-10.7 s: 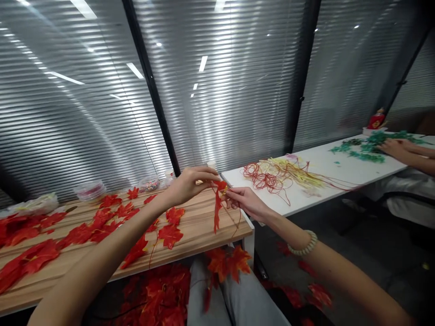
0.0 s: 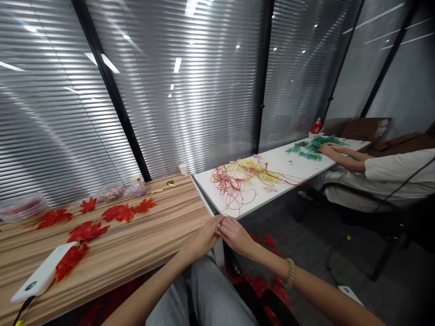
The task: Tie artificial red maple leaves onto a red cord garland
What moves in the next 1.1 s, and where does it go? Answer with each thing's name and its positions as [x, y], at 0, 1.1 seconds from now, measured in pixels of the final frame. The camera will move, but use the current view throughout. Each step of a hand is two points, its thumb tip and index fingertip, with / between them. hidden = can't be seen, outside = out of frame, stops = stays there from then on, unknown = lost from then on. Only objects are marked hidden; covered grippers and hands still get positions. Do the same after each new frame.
long loose red cord: [226, 210] [209, 216]
left hand: [217, 234]/[224, 217] [182, 244]/[193, 240]
right hand: [218, 232]/[217, 233] [227, 207]/[223, 199]

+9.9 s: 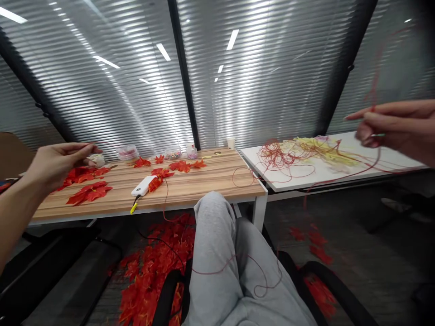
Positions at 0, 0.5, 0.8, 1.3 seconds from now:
long loose red cord: [306, 192] [246, 171] [249, 167] [241, 170]
left hand: [97, 149]/[98, 150] [198, 178]/[201, 183] [231, 200]/[229, 205] [234, 185]/[238, 196]

